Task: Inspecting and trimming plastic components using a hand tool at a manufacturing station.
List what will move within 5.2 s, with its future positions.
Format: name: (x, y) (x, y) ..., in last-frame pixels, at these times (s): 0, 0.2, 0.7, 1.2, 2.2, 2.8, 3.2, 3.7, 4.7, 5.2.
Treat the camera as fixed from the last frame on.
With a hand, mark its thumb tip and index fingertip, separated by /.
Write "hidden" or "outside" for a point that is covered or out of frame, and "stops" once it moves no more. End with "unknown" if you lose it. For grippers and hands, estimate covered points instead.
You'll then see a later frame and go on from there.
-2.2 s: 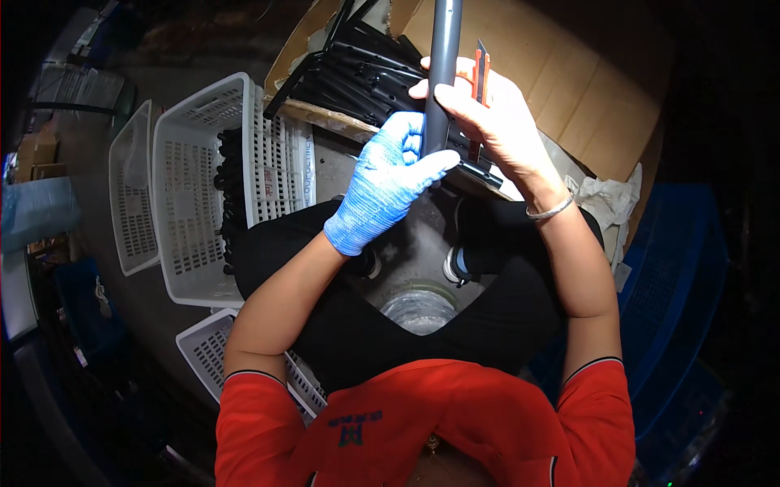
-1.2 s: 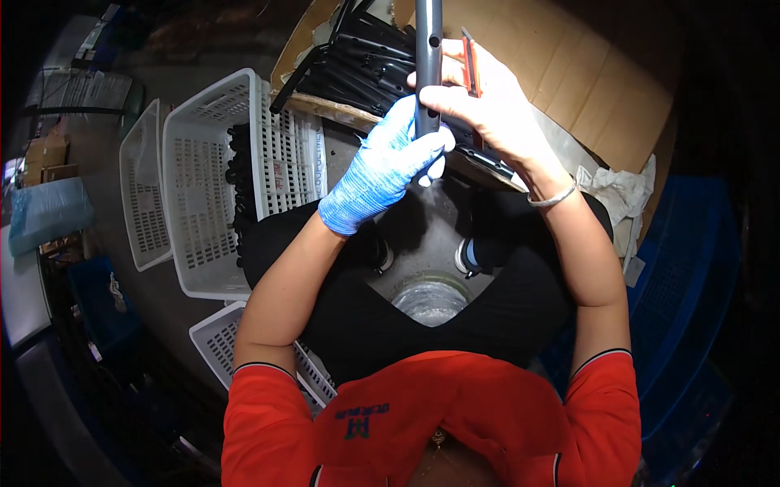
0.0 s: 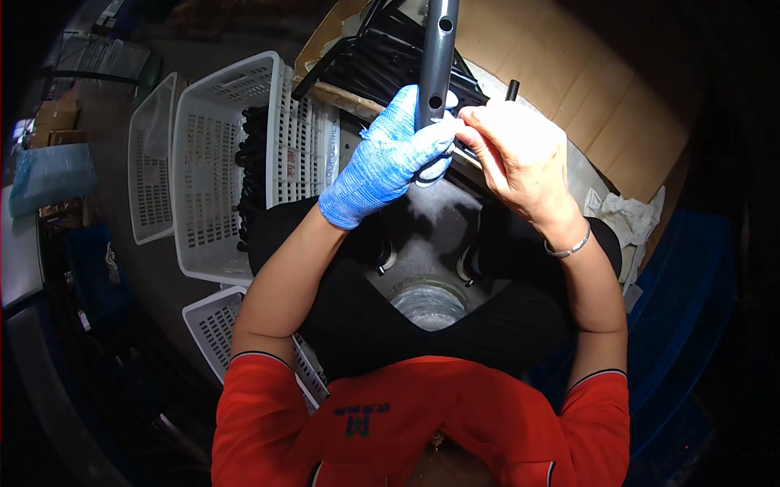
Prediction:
black bent plastic tube: (436, 71) (437, 71) (434, 70) (429, 68) (458, 60) (497, 62) (485, 76) (480, 80) (445, 55) (427, 61)
orange utility knife: (475, 129) (474, 129) (470, 126) (466, 105) (526, 83) (541, 78) (531, 87) (516, 87) (500, 79) (468, 110)
left hand: (452, 127)/(453, 104) (452, 127)/(452, 105) (450, 128)/(450, 112) (451, 123)/(449, 102) (457, 140)/(469, 105) (467, 148)/(474, 140) (471, 145)/(472, 131) (470, 141)/(480, 132) (450, 115)/(457, 108) (447, 113)/(442, 97)
right hand: (463, 134)/(466, 115) (463, 135)/(465, 113) (458, 138)/(461, 116) (461, 118)/(465, 107) (480, 90)/(477, 75) (503, 69)/(497, 72) (505, 68)/(481, 55) (490, 86)/(469, 55) (482, 90)/(480, 65) (464, 118)/(466, 100)

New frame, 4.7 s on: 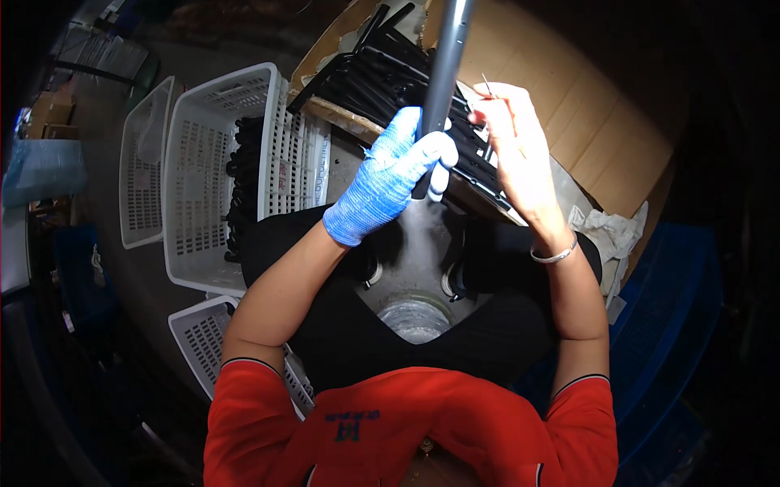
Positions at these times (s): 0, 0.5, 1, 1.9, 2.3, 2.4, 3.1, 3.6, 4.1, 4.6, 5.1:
black bent plastic tube: (442, 79) (425, 84) (425, 87) (424, 88) (424, 89) (424, 88) (452, 87) (453, 82) (486, 107) (493, 112) (482, 142)
orange utility knife: (492, 103) (461, 132) (455, 128) (453, 131) (454, 131) (455, 131) (481, 117) (485, 114) (545, 103) (559, 103) (553, 98)
left hand: (444, 137)/(450, 130) (441, 134)/(437, 119) (445, 131)/(435, 115) (438, 129)/(436, 118) (441, 131)/(433, 124) (441, 131)/(432, 124) (458, 153)/(452, 133) (454, 155)/(446, 132) (461, 178)/(447, 141) (464, 184)/(455, 154) (463, 162)/(475, 174)
right hand: (475, 113)/(474, 89) (457, 140)/(459, 123) (454, 141)/(457, 120) (449, 142)/(451, 122) (450, 143)/(452, 122) (450, 143)/(453, 122) (444, 134)/(444, 117) (450, 135)/(446, 110) (518, 82)/(507, 71) (543, 74)/(520, 66) (532, 83)/(510, 59)

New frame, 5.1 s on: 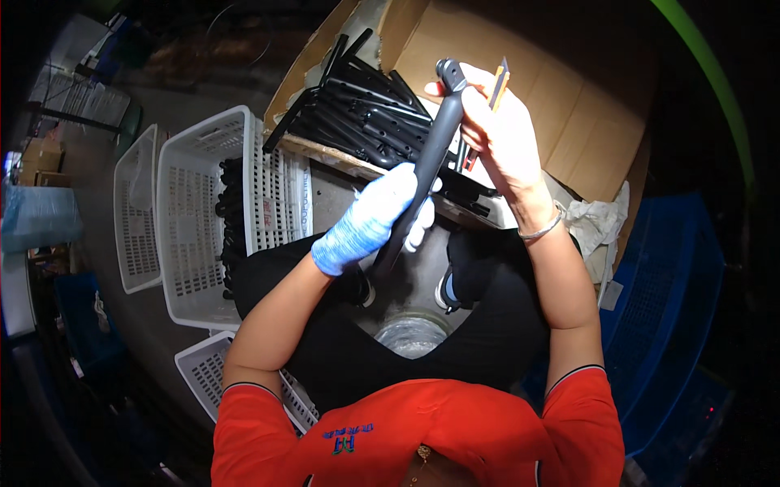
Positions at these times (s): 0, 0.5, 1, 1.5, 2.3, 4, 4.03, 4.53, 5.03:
black bent plastic tube: (431, 156) (399, 211) (383, 241) (376, 238) (370, 240) (388, 156) (382, 152) (375, 149) (371, 149)
orange utility knife: (494, 100) (470, 121) (438, 121) (414, 152) (417, 150) (425, 132) (422, 136) (409, 154) (414, 154)
left hand: (416, 178)/(433, 187) (417, 168)/(416, 148) (405, 155)/(408, 131) (401, 151)/(396, 140) (399, 152)/(396, 142) (397, 175)/(409, 148) (394, 168)/(406, 142) (389, 157)/(398, 128) (398, 172)/(406, 149)
right hand: (469, 90)/(449, 72) (421, 130)/(415, 106) (436, 122)/(429, 116) (415, 158)/(418, 143) (408, 162)/(418, 146) (423, 148)/(420, 141) (423, 148)/(422, 141) (410, 163)/(414, 146) (408, 168)/(417, 152)

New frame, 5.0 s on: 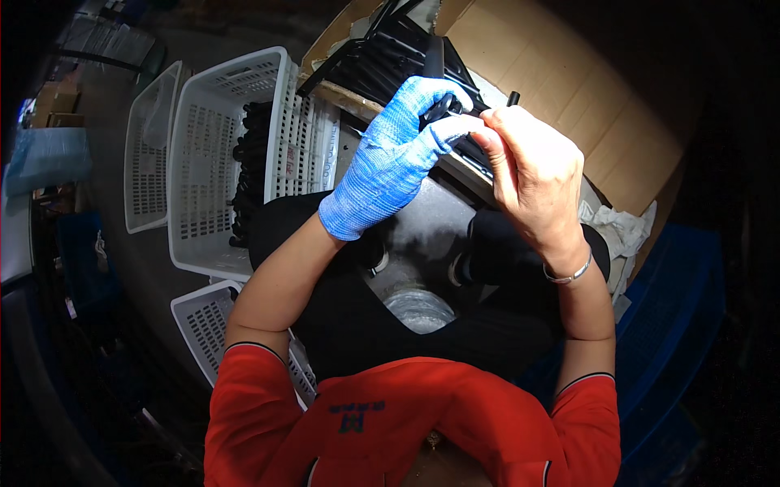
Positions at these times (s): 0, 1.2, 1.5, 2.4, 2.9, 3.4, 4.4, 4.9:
black bent plastic tube: (436, 105) (419, 108) (411, 93) (394, 75) (475, 74) (472, 69) (442, 77) (447, 96)
orange utility knife: (484, 119) (501, 138) (490, 141) (475, 146) (505, 102) (506, 106) (466, 148) (520, 102)
black bent plastic tube: (323, 67) (323, 67) (323, 67) (323, 67) (323, 67) (336, 56) (417, 73) (423, 84)
left hand: (462, 135)/(473, 113) (349, 54)/(384, 50) (382, 66)/(388, 52) (363, 53)/(363, 16) (411, 102)/(424, 101) (326, 77)/(315, 70) (443, 103)/(449, 92) (457, 124)/(451, 107)
right hand: (476, 133)/(487, 118) (480, 148)/(475, 124) (466, 147)/(458, 112) (438, 166)/(444, 133) (487, 101)/(477, 111) (478, 101)/(481, 110) (447, 151)/(459, 114) (482, 99)/(479, 87)

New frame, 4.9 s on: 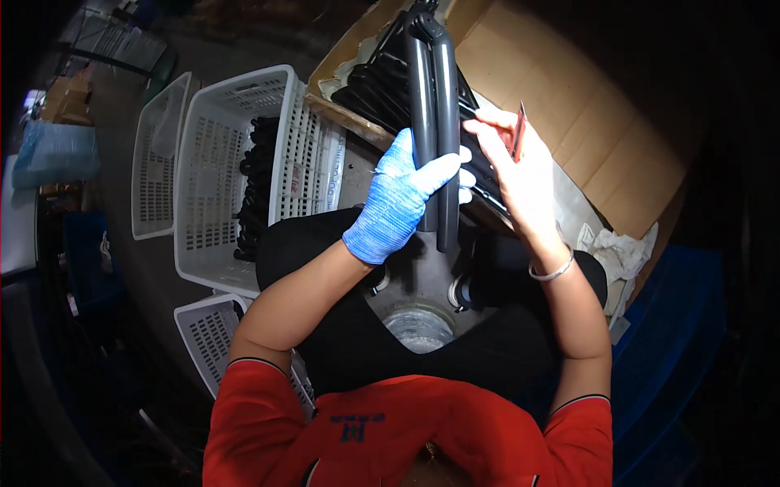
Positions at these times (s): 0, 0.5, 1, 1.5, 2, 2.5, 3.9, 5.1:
black bent plastic tube: (447, 128) (488, 137) (493, 132) (503, 117) (431, 124) (453, 145) (368, 110) (379, 115)
orange utility knife: (519, 134) (520, 141) (524, 137) (522, 131) (490, 167) (467, 162) (390, 113) (402, 120)
black bent plastic tube: (422, 119) (476, 124) (481, 117) (487, 124) (418, 115) (443, 134) (345, 104) (360, 108)
black bent plastic tube: (513, 134) (513, 134) (513, 134) (513, 134) (513, 134) (513, 134) (541, 119) (517, 155)
left hand: (456, 157)/(451, 138) (483, 188)/(474, 156) (482, 204)/(488, 201) (486, 207)/(485, 191) (439, 168)/(441, 156) (443, 190)/(451, 183) (371, 138)/(385, 132) (383, 144)/(398, 137)
right hand: (482, 132)/(480, 118) (470, 148)/(472, 126) (477, 142)/(472, 122) (491, 132)/(477, 119) (488, 126)/(456, 136) (463, 135)/(427, 157) (524, 125)/(530, 123) (529, 177)/(528, 169)

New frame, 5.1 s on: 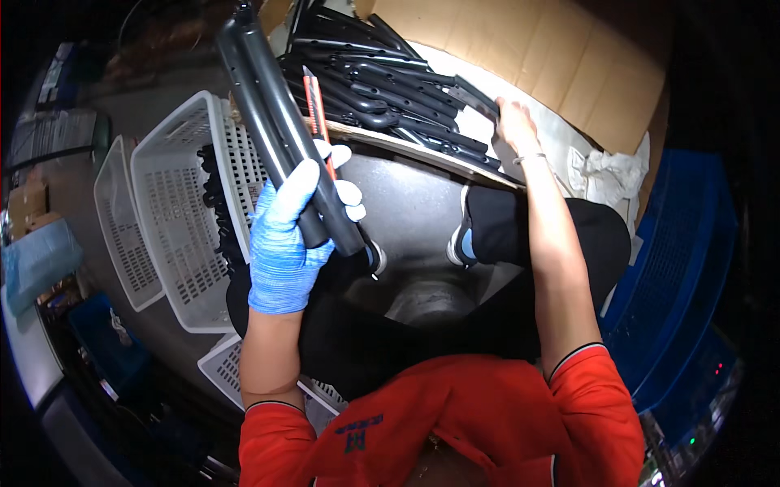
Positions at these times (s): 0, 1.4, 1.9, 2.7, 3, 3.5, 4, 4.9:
black bent plastic tube: (290, 128) (270, 139) (265, 137) (272, 131) (275, 131) (294, 130) (339, 85) (363, 81)
orange utility knife: (318, 122) (289, 128) (286, 132) (293, 124) (297, 119) (317, 125) (371, 79) hidden
black bent plastic tube: (263, 131) (244, 144) (244, 149) (252, 144) (256, 144) (272, 142) (301, 95) (333, 83)
black bent plastic tube: (429, 130) (426, 120) (374, 65) (340, 46) (340, 46) hidden hidden hidden
left hand: (304, 163)/(323, 141) (279, 155)/(304, 144) (279, 158)/(299, 143) (284, 158)/(314, 151) (292, 156)/(321, 149) (312, 164)/(335, 156) (368, 117)/(390, 114) (387, 95)/(389, 107)
right hand: (495, 115)/(492, 106) (475, 135)/(472, 119) (435, 81)/(429, 69) (395, 44)/(404, 51) (406, 43)/(413, 48) (339, 37)/(340, 30) (544, 130)/(530, 129) unknown

